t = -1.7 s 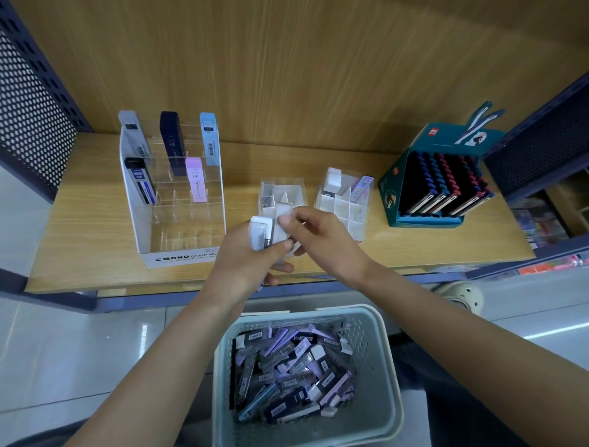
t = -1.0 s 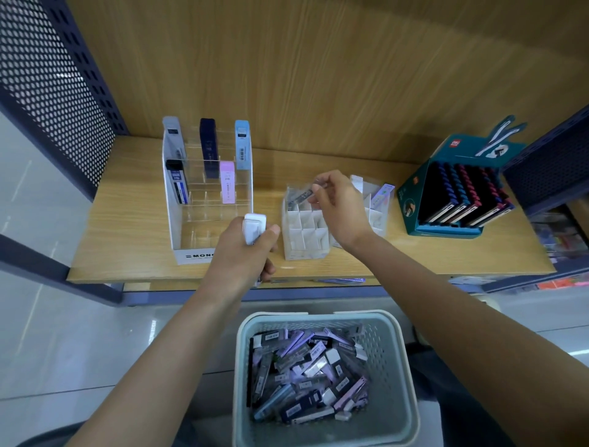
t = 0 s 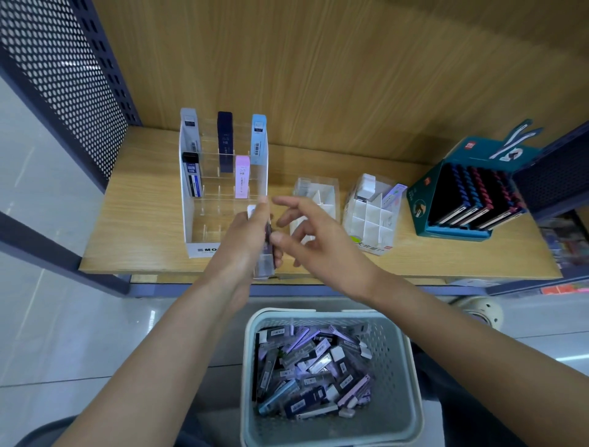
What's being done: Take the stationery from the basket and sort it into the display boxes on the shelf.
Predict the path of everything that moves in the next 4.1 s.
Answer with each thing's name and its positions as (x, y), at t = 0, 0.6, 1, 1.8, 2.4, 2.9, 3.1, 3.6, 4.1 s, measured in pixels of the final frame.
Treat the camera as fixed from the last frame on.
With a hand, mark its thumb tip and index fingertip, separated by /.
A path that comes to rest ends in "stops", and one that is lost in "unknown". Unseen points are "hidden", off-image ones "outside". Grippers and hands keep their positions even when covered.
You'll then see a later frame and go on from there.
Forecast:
clear grey lead refill case: (265, 256) (276, 260) (281, 223) (304, 190) (301, 182) (299, 203) stops
dark lead case with white cap: (260, 234) (254, 229) (245, 215) (258, 236) (260, 235) (267, 237) (268, 235) (308, 257) (331, 280)
purple lead refill pack: hidden hidden hidden hidden hidden hidden hidden (284, 249) (281, 275)
clear divided display box: (316, 207) (316, 207) (316, 207) (306, 213) (305, 213) (309, 228) (316, 225) stops
left hand: (262, 188)/(279, 219) (267, 222)/(269, 221) (263, 199)/(258, 200) (267, 208)/(266, 214) (268, 208)/(268, 211) (259, 211)/(277, 217) (259, 210)/(271, 208) (309, 233)/(314, 229) (305, 256)/(310, 274)
right hand: (271, 233)/(268, 203) (265, 253)/(278, 222) (287, 233)/(285, 231) (325, 194)/(304, 174) (300, 183)/(301, 159) (302, 212)/(296, 171) (297, 213)/(294, 188) (294, 260)/(307, 242) (327, 261)/(339, 253)

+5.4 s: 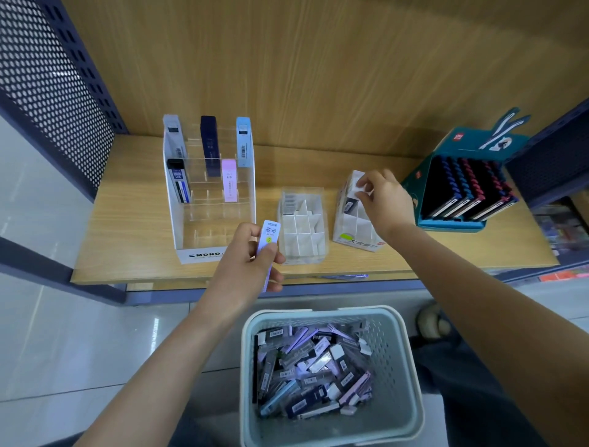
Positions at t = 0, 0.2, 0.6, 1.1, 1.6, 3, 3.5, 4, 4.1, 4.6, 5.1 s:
dark lead case with white cap: (353, 195) (354, 197) (363, 192) (363, 192) (355, 196) (356, 210) stops
purple lead refill pack: (268, 249) (274, 245) (294, 271) (310, 274) (316, 257) (368, 252) (429, 207) (390, 195) (388, 198) stops
clear divided box with green sticker: (357, 217) (357, 217) (357, 217) (357, 217) (364, 214) (400, 217) (382, 210) (372, 212) (374, 216) (373, 223) (370, 225)
left hand: (272, 239)/(276, 237) (279, 244)/(283, 239) (302, 277)/(306, 261) (321, 253)/(323, 250) (324, 237)/(327, 235) (349, 250)/(345, 249) (385, 227)/(390, 210) (379, 254)/(385, 236) (386, 257)/(395, 237) (379, 272)/(387, 253) (318, 346)/(321, 333)
right hand: (359, 190)/(361, 184) (358, 189)/(364, 173) (309, 263)/(303, 256) (332, 276)/(335, 268) (354, 212)/(353, 206) (385, 257)/(394, 256) (439, 201)/(448, 194) (401, 188)/(396, 186) (398, 193)/(391, 193) (395, 189)/(392, 185) (370, 307)/(365, 301)

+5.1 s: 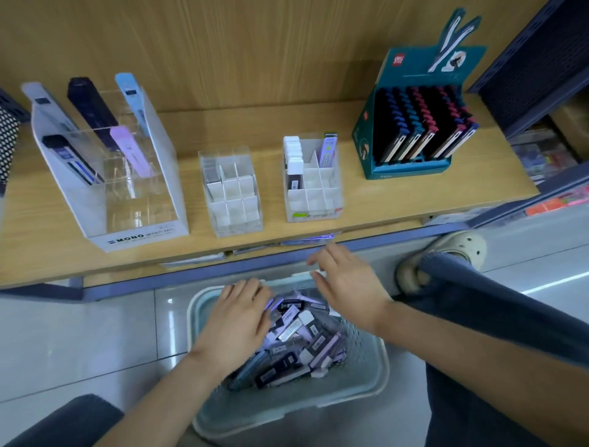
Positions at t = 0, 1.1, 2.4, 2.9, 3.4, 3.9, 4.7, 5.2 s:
pale lilac lead case: hidden hidden (290, 308) (289, 319) (291, 315) (294, 305) (292, 240) (343, 140)
dark lead case with white cap: hidden (305, 335) (305, 335) (299, 337) (300, 338) (282, 376) (144, 326) (199, 215)
grey lead case with white cap: hidden hidden (253, 346) (253, 348) (249, 366) (264, 383) (178, 312) (223, 241)
clear lead case with white cap: hidden hidden (237, 330) (239, 331) (235, 340) (245, 343) (142, 239) (197, 179)
bunch of purple lead packs: hidden (266, 320) (233, 310) (234, 311) (226, 326) (237, 324) (117, 210) (176, 160)
left hand: (267, 316)/(270, 303) (263, 324)/(256, 317) (257, 330)/(253, 314) (255, 331)/(252, 312) (253, 348)/(250, 333) (275, 351)/(269, 332) (192, 254)/(186, 221) (230, 187)/(220, 167)
right hand: (315, 270)/(313, 264) (301, 311)/(301, 298) (298, 336)/(300, 300) (298, 330)/(294, 313) (309, 318)/(301, 320) (285, 320)/(284, 327) (286, 240)/(293, 253) (348, 119)/(351, 132)

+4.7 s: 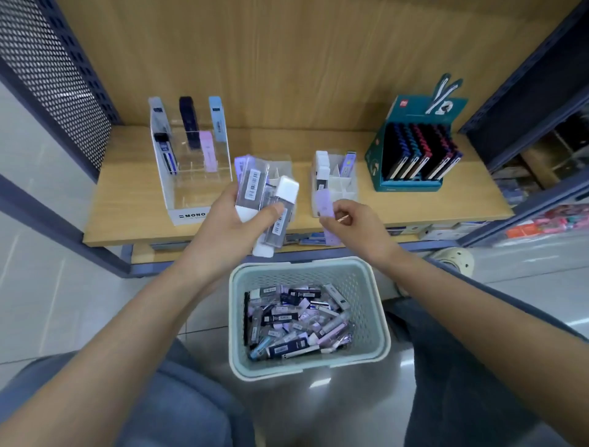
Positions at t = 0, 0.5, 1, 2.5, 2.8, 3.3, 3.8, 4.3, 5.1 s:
pale lilac lead case: (327, 216) (363, 154) (341, 160) (212, 152) (209, 148) stops
dark lead case with white cap: (281, 212) (291, 176) (289, 171) (163, 170) (166, 170) (176, 172) (282, 160) (323, 172) (322, 176)
grey lead case with white cap: (265, 238) (285, 206) (285, 202) (182, 207) (184, 207) (191, 209) (214, 201) (236, 198) (236, 201)
clear lead case with white cap: (251, 189) (273, 164) (270, 163) (154, 168) (156, 167) (167, 169) (195, 171) (220, 172) (222, 175)
bunch of purple lead packs: (242, 170) (262, 151) (259, 150) (136, 159) (139, 159) (151, 160) (183, 161) (209, 162) (211, 165)
left hand: (280, 201)/(276, 182) (296, 170)/(287, 158) (292, 169)/(287, 161) (176, 166)/(167, 160) (180, 166)/(171, 160) (189, 167)/(181, 163) (217, 174)/(211, 169) (239, 174)/(238, 173) (241, 177)/(239, 175)
right hand: (322, 216)/(327, 225) (367, 139)/(369, 149) (338, 161)/(335, 164) (218, 147)/(208, 146) (217, 146)/(209, 132) (191, 152)/(185, 169) (293, 159)/(295, 153) (324, 172)/(326, 166) (325, 173)/(326, 167)

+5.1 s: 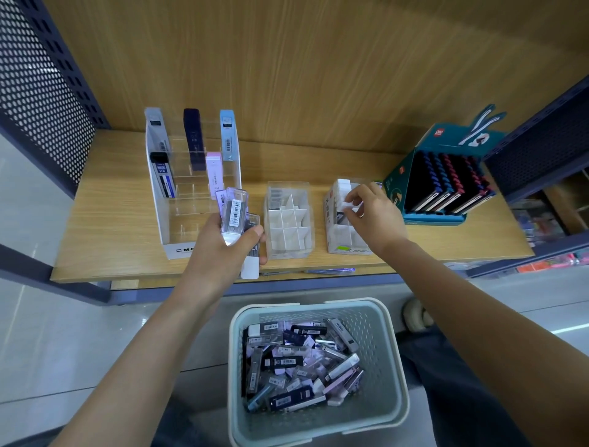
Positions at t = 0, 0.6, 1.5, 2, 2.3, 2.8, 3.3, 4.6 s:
grey lead case with white cap: (251, 249) (257, 250) (360, 211) (346, 211) (343, 210) (345, 207) stops
clear lead case with white cap: (235, 216) (236, 215) (242, 217) (242, 217) (243, 218) (244, 219) (244, 219) (281, 252)
bunch of purple lead packs: (222, 203) (223, 199) (235, 207) (234, 208) (234, 208) (236, 209) (236, 209) (265, 233)
left hand: (259, 219)/(257, 216) (260, 214)/(256, 209) (266, 219)/(263, 223) (267, 218)/(263, 223) (266, 219)/(262, 222) (268, 220)/(264, 224) (268, 222)/(264, 225) (268, 212)/(284, 237)
right hand: (347, 206)/(348, 198) (254, 258)/(260, 249) (367, 206)/(364, 206) (349, 209)/(347, 205) (348, 208)/(348, 202) (345, 211)/(347, 196) (346, 208)/(346, 197) (292, 230)/(288, 229)

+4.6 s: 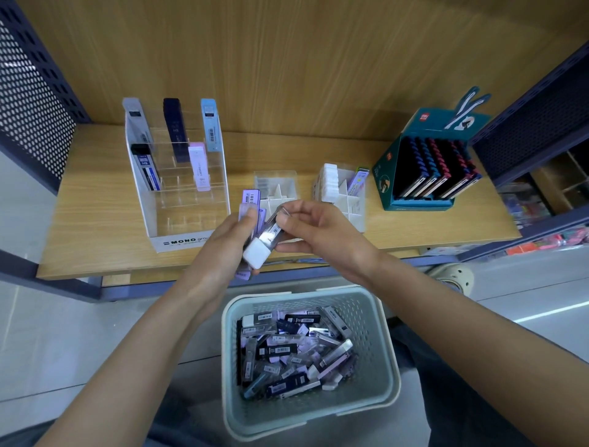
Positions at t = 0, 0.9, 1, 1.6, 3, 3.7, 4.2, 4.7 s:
clear lead case with white cap: (267, 240) (305, 232) (294, 244) (343, 191) (332, 192) (332, 192) hidden hidden
clear grey lead refill case: hidden hidden hidden hidden (296, 251) (280, 228) (272, 179) (280, 173)
bunch of purple lead packs: (249, 221) (264, 226) (266, 226) (266, 224) (282, 230) (238, 214) (209, 212) (214, 210)
left hand: (252, 200)/(269, 225) (269, 209)/(278, 228) (274, 211)/(279, 230) (272, 210)/(277, 228) (300, 233)/(300, 232) (247, 204)/(255, 214) (211, 203)/(223, 205) (216, 201)/(229, 206)
right hand: (277, 217)/(273, 216) (315, 243)/(308, 237) (293, 263)/(296, 246) (347, 183)/(344, 185) (299, 231)/(294, 226) (269, 242)/(281, 219) (276, 177)/(268, 174) (295, 158)/(286, 151)

